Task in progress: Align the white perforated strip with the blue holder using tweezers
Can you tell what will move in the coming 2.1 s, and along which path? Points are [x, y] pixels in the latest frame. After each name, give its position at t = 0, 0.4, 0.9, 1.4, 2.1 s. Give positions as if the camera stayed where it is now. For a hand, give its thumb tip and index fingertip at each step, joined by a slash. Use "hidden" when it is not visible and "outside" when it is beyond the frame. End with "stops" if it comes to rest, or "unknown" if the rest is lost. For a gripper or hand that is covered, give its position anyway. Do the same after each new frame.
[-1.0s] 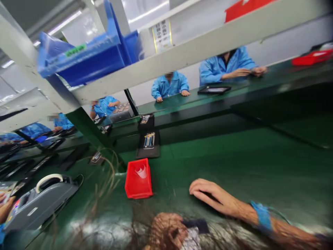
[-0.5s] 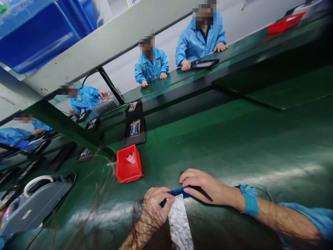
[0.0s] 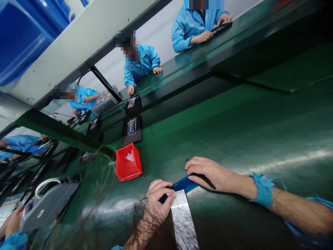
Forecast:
white perforated strip: [184, 219] [189, 222] [192, 229] [193, 235] [193, 235]
black tweezers: [202, 178] [204, 178] [214, 199] [209, 210] [207, 209]
left hand: [176, 194]/[174, 194] [179, 189]/[178, 189] [185, 198]/[184, 198] [188, 208]/[190, 207] [188, 211]/[191, 209]
right hand: [189, 175]/[188, 179] [191, 174]/[188, 177] [211, 206]/[189, 186] [196, 208]/[200, 216] [197, 208]/[198, 218]

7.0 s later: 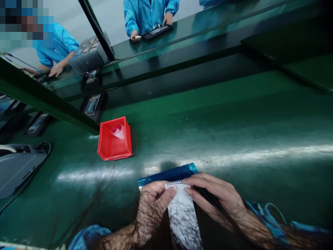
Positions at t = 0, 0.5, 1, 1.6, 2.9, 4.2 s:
black tweezers: [209, 197] [213, 207] [212, 208] [212, 207] [220, 207] [224, 202]
left hand: [175, 192]/[178, 191] [172, 195]/[177, 195] [181, 200]/[185, 204] [178, 201]/[180, 204] [183, 193]/[182, 192] unknown
right hand: [190, 188]/[181, 187] [186, 191]/[178, 186] [185, 192]/[179, 188] [187, 195]/[182, 195] [191, 193]/[186, 192] [192, 186]/[185, 184]

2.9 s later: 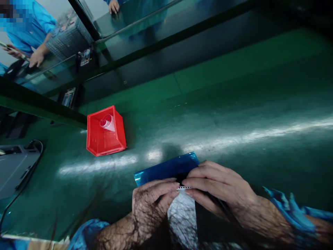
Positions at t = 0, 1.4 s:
black tweezers: [221, 204] [226, 198]
right hand: [189, 188]/[183, 187] [191, 180]/[182, 180]

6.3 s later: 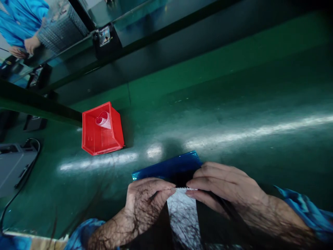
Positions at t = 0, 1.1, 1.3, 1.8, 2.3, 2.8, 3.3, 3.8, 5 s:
black tweezers: [223, 202] [225, 203] [224, 205] [223, 208] [227, 201] [227, 209] [227, 209] [227, 211] [205, 161]
left hand: [174, 189]/[173, 191] [177, 196]/[182, 196] [177, 198]/[182, 199] [177, 199]/[182, 201] [176, 194]/[180, 194] [177, 194]/[179, 196] [178, 197]/[179, 195] [177, 196]/[178, 198] [180, 200]/[189, 200]
right hand: [189, 187]/[187, 190] [190, 190]/[191, 201] [189, 190]/[189, 201] [189, 193]/[185, 202] [193, 188]/[191, 197] [194, 192]/[191, 199] [195, 192]/[191, 200] [195, 194]/[192, 204] [186, 155]/[184, 150]

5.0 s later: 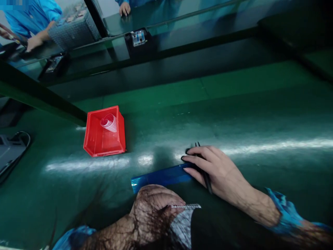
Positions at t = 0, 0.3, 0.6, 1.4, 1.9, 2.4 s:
white perforated strip: [182, 225] [179, 220] [163, 219] [165, 221] stops
shiny blue rectangular holder: [164, 177] [166, 176] [170, 181] [175, 187] [174, 189] [175, 192]
black tweezers: [204, 172] [205, 175] [213, 186] [224, 198] [225, 198] [224, 200]
left hand: [181, 209]/[192, 208] [178, 202]/[184, 203] [171, 189]/[173, 190] [175, 196]/[176, 197] [174, 195]/[175, 196] [175, 198]/[175, 200]
right hand: [187, 165]/[184, 160] [187, 166]/[188, 167] [188, 174]/[188, 176] [193, 185]/[188, 186] [192, 185]/[191, 191] [191, 186]/[192, 194]

